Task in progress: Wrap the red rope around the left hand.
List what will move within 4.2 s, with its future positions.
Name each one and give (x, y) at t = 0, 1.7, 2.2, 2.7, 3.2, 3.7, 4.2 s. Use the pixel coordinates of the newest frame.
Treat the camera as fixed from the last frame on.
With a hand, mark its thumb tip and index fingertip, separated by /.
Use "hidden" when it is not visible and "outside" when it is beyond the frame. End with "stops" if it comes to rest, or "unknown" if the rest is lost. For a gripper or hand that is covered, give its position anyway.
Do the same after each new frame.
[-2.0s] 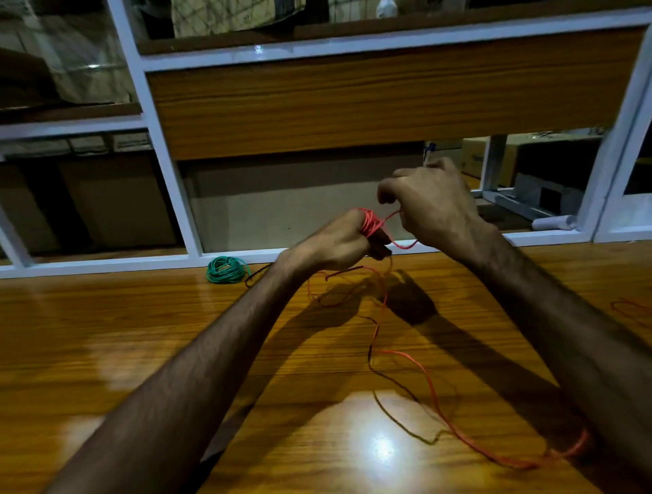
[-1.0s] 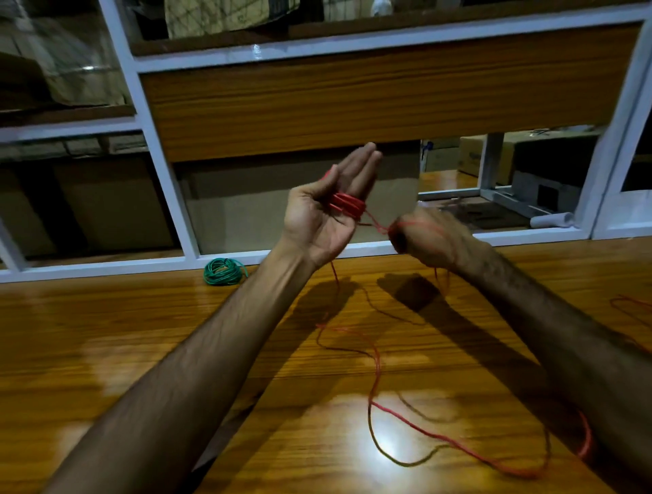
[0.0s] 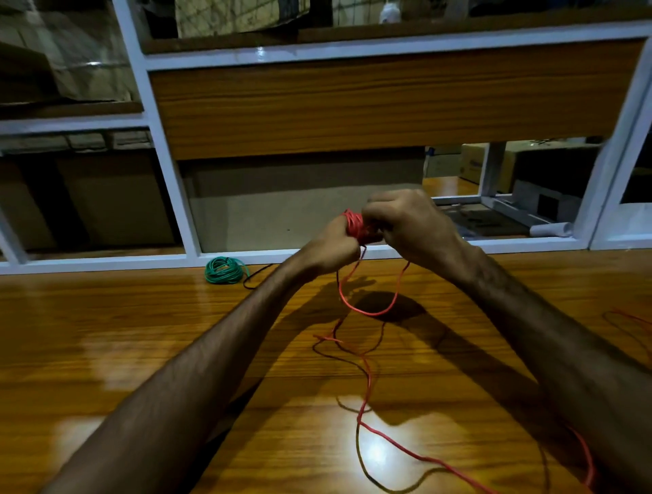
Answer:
red rope: (356, 225) (344, 231) (330, 249) (330, 230) (293, 211) (319, 245) (331, 223)
left hand: (354, 254)/(374, 241) (355, 248)/(361, 248) unknown
right hand: (370, 226)/(364, 218) (374, 227)/(348, 220) (363, 213)/(336, 205) (361, 235)/(357, 225) (321, 240)/(311, 255) (332, 213)/(323, 215) (340, 207)/(333, 211)

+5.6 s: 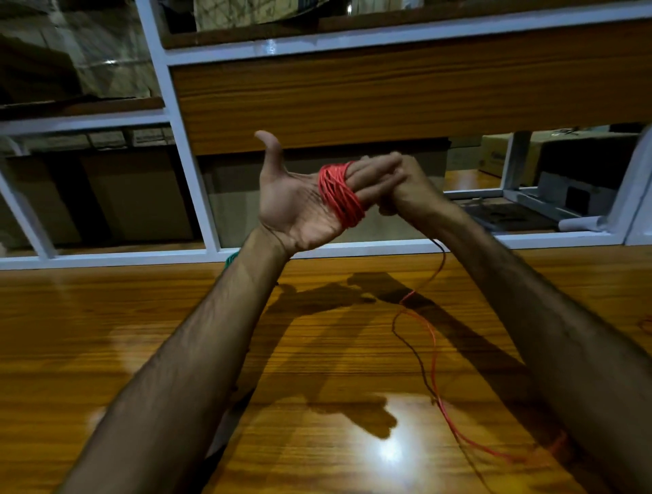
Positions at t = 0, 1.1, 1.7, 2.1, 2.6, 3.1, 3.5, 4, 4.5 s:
red rope: (341, 195) (342, 244) (305, 177) (328, 234) (342, 207) (307, 180) (350, 248) (351, 185) (280, 185)
left hand: (275, 126)/(397, 165) (344, 170)/(371, 255) (247, 133)/(309, 154) (350, 172)/(359, 231) (288, 123)/(406, 187) (272, 127)/(301, 159) (350, 170)/(385, 231) (279, 121)/(402, 152) (298, 143)/(318, 159)
right hand: (370, 169)/(357, 187) (364, 188)/(361, 195) (339, 210)/(340, 235) (337, 213)/(338, 227) (366, 185)/(357, 197) (345, 214)/(345, 236) (346, 218)/(351, 228) (375, 189)/(374, 205) (345, 198)/(348, 224)

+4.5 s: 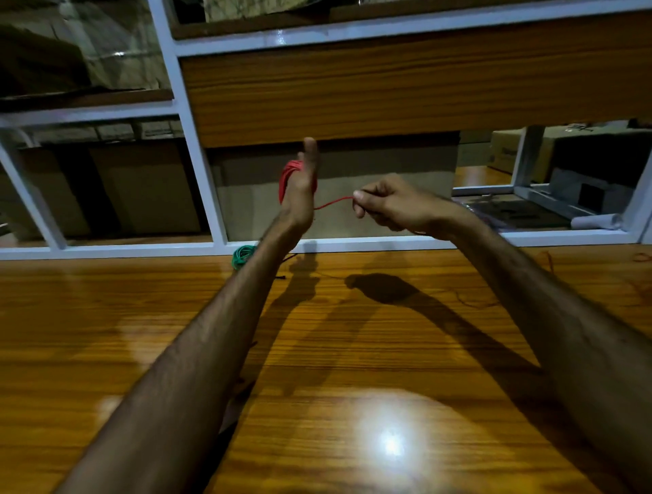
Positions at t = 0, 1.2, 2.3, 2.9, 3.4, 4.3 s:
red rope: (289, 177) (324, 168) (353, 174) (326, 187) (379, 232) (321, 178)
left hand: (308, 134)/(328, 152) (324, 127)/(309, 134) (275, 115)/(388, 141) (303, 133)/(298, 152) (362, 153)/(413, 243) (258, 136)/(328, 160)
right hand: (355, 192)/(358, 218) (350, 196)/(349, 220) (375, 192)/(377, 208) (344, 229)/(348, 250) (376, 177)/(386, 197) (364, 218)/(366, 233)

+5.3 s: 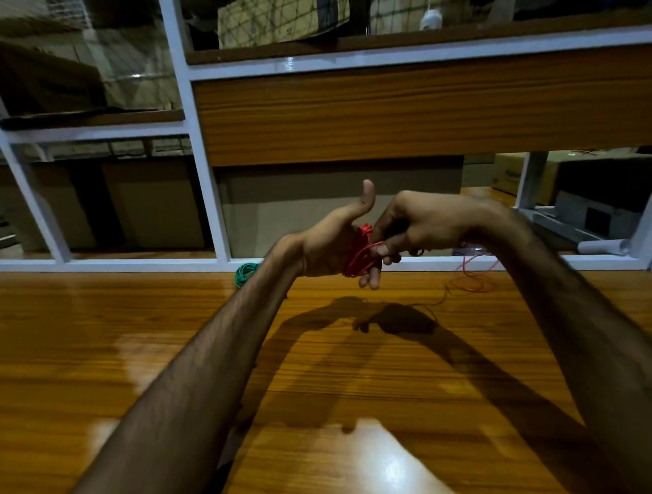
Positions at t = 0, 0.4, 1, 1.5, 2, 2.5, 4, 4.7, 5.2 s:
red rope: (362, 255) (370, 236) (363, 228) (360, 219) (356, 216) (356, 235) (361, 229) (366, 234) (344, 205)
left hand: (377, 191)/(387, 272) (385, 270)/(390, 276) (379, 242)/(397, 267) (377, 212)/(398, 247) (376, 215)/(397, 239) (370, 234)/(389, 262) (359, 209)/(382, 242) (374, 221)/(393, 257) (325, 166)/(372, 171)
right hand: (378, 248)/(373, 254) (387, 239)/(378, 229) (387, 229)/(391, 217) (392, 219)/(385, 191) (401, 200)/(391, 207) (420, 196)/(412, 204) (381, 220)/(378, 225) (397, 218)/(393, 228) (364, 230)/(364, 253)

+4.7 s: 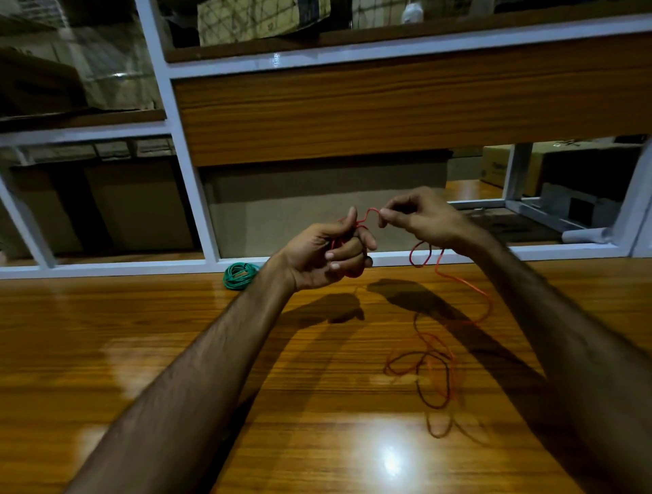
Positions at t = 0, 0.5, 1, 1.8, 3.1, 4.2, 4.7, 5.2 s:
red rope: (351, 230) (328, 202) (321, 202) (329, 202) (362, 225) (343, 211) (324, 204) (337, 228)
left hand: (359, 217)/(378, 252) (308, 163)/(354, 166) (303, 163)/(310, 181) (366, 187)/(363, 242) (387, 235)/(396, 263) (364, 219)/(386, 240) (306, 168)/(342, 168) (324, 178)/(365, 242)
right hand: (382, 213)/(378, 224) (350, 226)/(350, 249) (347, 257)/(346, 273) (359, 248)/(351, 233) (392, 196)/(389, 196) (388, 165)/(382, 181) (354, 223)/(356, 249) (346, 226)/(354, 243)

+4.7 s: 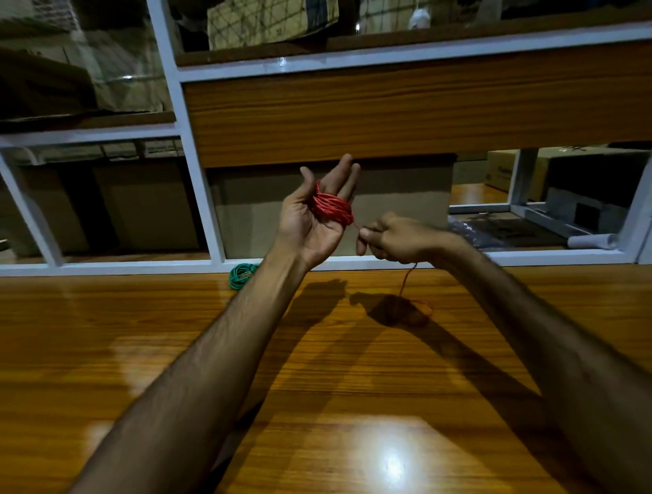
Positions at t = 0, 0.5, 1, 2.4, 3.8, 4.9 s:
red rope: (331, 207) (344, 231) (360, 227) (366, 258) (346, 249) (347, 260)
left hand: (314, 171)/(349, 171) (332, 182)/(371, 245) (331, 170)/(417, 240) (349, 189)/(396, 264) (338, 193)/(365, 261) (352, 220)/(375, 258)
right hand: (361, 226)/(362, 251) (353, 229)/(361, 246) (378, 202)/(376, 217) (381, 222)/(380, 224) (355, 245)/(355, 247) (357, 244)/(361, 249)

